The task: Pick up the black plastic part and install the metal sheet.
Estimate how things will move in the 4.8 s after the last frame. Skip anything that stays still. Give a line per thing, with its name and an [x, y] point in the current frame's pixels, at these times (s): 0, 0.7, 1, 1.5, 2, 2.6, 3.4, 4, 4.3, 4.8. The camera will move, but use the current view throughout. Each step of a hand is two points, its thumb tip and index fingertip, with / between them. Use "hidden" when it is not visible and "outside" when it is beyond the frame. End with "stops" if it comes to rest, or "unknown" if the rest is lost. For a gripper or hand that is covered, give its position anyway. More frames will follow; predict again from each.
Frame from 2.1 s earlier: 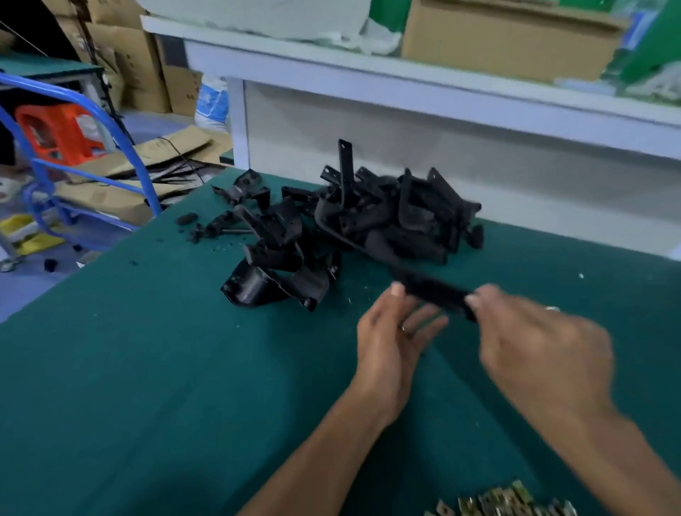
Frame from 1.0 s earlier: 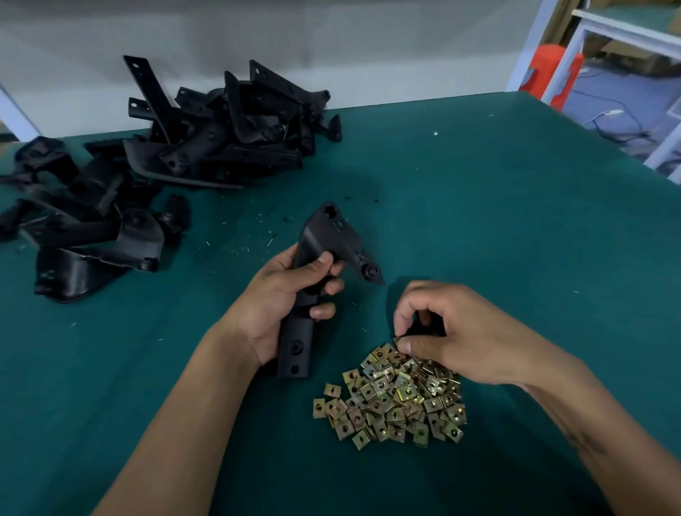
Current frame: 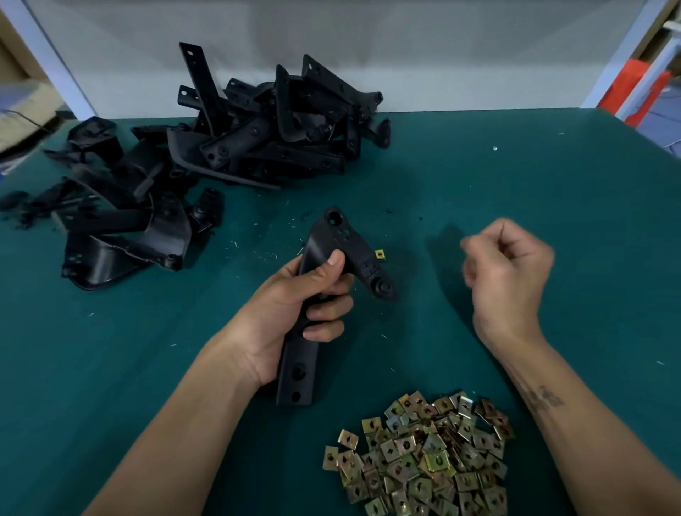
gold metal clip: [380, 254] [388, 259] [392, 260] [389, 258] [383, 268] [382, 268] [379, 270] [369, 259] [368, 259] [385, 286]
left hand: [345, 258]/[324, 274] [346, 255]/[331, 271] [356, 264]/[334, 279] [361, 267]/[337, 279] [357, 268]/[336, 281] [354, 269]/[336, 278] [359, 268]/[334, 283] [350, 258]/[327, 276] [343, 256]/[322, 282] [364, 277]/[343, 296]
right hand: [461, 249]/[475, 266] [383, 292]/[384, 284] [394, 277]/[392, 262] [395, 261]/[405, 264] [392, 267]/[398, 268] [396, 263]/[407, 283] [418, 383]/[424, 383] [399, 400]/[395, 392] [405, 398]/[401, 391] [394, 405]/[399, 389]

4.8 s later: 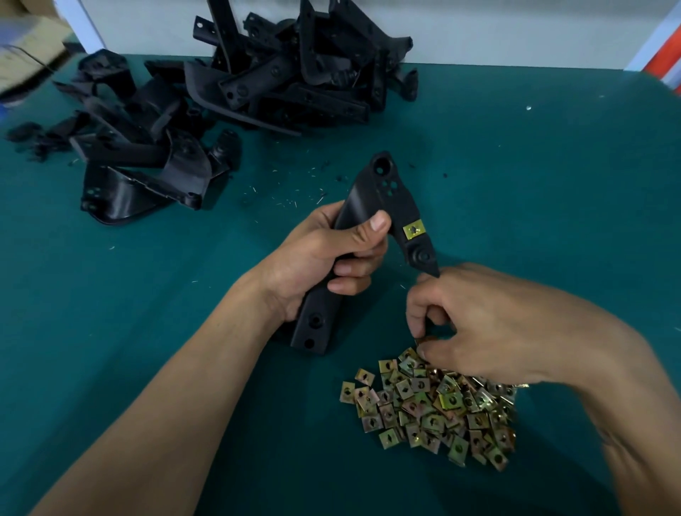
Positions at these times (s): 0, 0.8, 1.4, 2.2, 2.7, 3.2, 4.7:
black plastic bracket: [349, 236] [346, 236] [344, 236] [343, 234] [343, 239] [359, 247] [347, 245]
gold metal clip: [414, 229] [413, 227] [412, 226] [410, 224] [408, 228] [425, 249] [409, 243]
bronze metal clip: hidden hidden [414, 347] [402, 346] [415, 277] [431, 196] [396, 191]
left hand: [391, 221]/[369, 239] [384, 219]/[366, 235] [384, 219]/[364, 235] [386, 217]/[361, 231] [388, 217]/[360, 232] [406, 232]/[387, 248] [379, 203]/[384, 241]
right hand: [410, 350]/[417, 335] [422, 352]/[420, 338] [413, 359]/[408, 336] [403, 355]/[391, 341] [413, 257]/[421, 261] [433, 209]/[433, 188] [423, 229]/[410, 198]

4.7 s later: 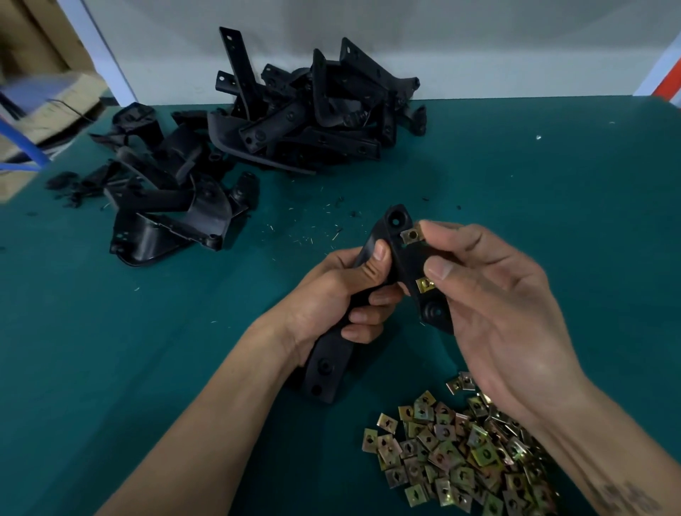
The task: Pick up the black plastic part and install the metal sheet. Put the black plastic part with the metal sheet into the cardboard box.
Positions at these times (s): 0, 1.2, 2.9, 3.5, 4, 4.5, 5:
black plastic bracket: [363, 287] outside hidden hidden hidden hidden hidden
black plastic bracket: [341, 143] [341, 143] [341, 143] [309, 125] [323, 156] [380, 271] [393, 292]
gold metal clip: [426, 284] outside hidden hidden hidden hidden hidden
bronze metal clip: [411, 236] outside hidden hidden hidden hidden hidden
left hand: [393, 245]/[400, 283] outside unknown
right hand: [440, 275]/[425, 241] outside [363, 467]/[354, 461] [367, 167]/[366, 167] [404, 196]/[380, 218] [522, 372]/[507, 368] [446, 379]/[458, 385]

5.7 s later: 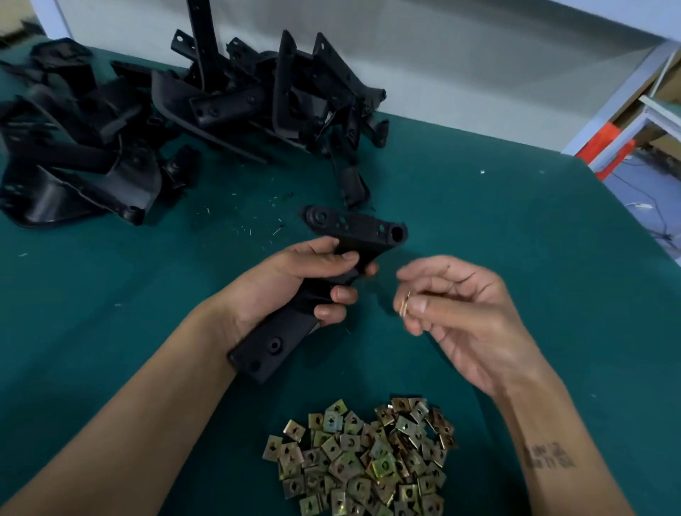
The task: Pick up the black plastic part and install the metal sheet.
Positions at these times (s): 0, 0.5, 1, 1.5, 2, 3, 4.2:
black plastic bracket: [317, 289] [316, 310] [320, 320] [320, 319] [321, 318] [328, 318] [323, 313]
bronze metal clip: [405, 303] [443, 265] [426, 261] [412, 267] [414, 267] [411, 261] [404, 260]
left hand: [360, 269]/[374, 263] [357, 296]/[381, 287] [368, 313]/[394, 302] [368, 312]/[395, 298] [369, 312]/[396, 299] [372, 309]/[397, 300] [366, 300]/[381, 295]
right hand: [403, 311]/[397, 282] [442, 278]/[443, 256] [420, 269]/[440, 251] [415, 268]/[426, 248] [416, 271]/[431, 255] [415, 265]/[416, 255] [381, 292]/[406, 252]

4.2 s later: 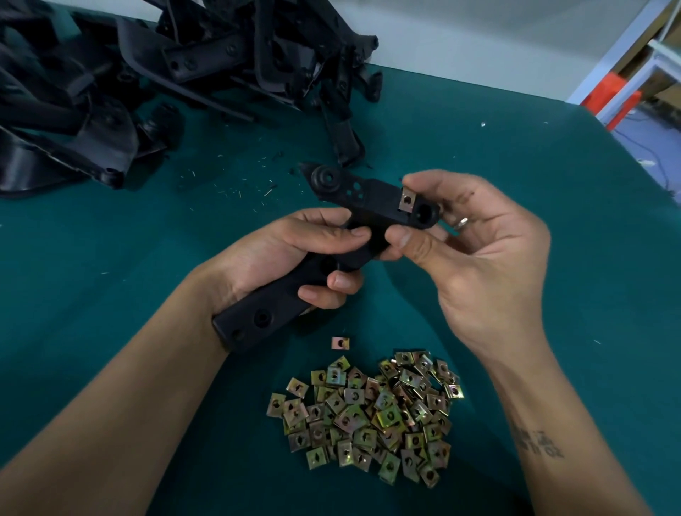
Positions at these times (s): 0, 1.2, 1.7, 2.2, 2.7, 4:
black plastic bracket: [322, 264] [303, 223] [307, 226] [307, 235] [336, 293] [332, 285]
bronze metal clip: [408, 200] [340, 130] [351, 140] [358, 151] [434, 253] [430, 239]
copper-toned metal clip: [340, 344] [340, 344] [338, 345] [349, 334] [455, 176] [391, 203]
left hand: [367, 246]/[383, 243] [330, 186]/[350, 188] [334, 195]/[357, 181] [337, 203]/[361, 185] [383, 275]/[410, 270] [383, 252]/[394, 272]
right hand: [384, 238]/[409, 191] [333, 352]/[333, 338] [336, 344]/[324, 339] [359, 336]/[355, 333] [450, 185]/[472, 172] [376, 248]/[395, 197]

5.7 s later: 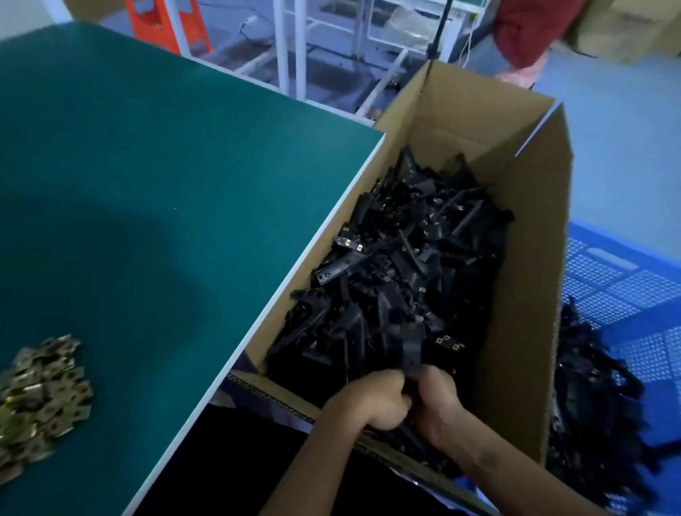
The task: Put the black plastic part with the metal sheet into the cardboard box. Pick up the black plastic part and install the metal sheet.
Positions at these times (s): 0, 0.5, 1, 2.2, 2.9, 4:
left hand: [407, 390]/[400, 377] [415, 385]/[405, 385] outside outside outside outside

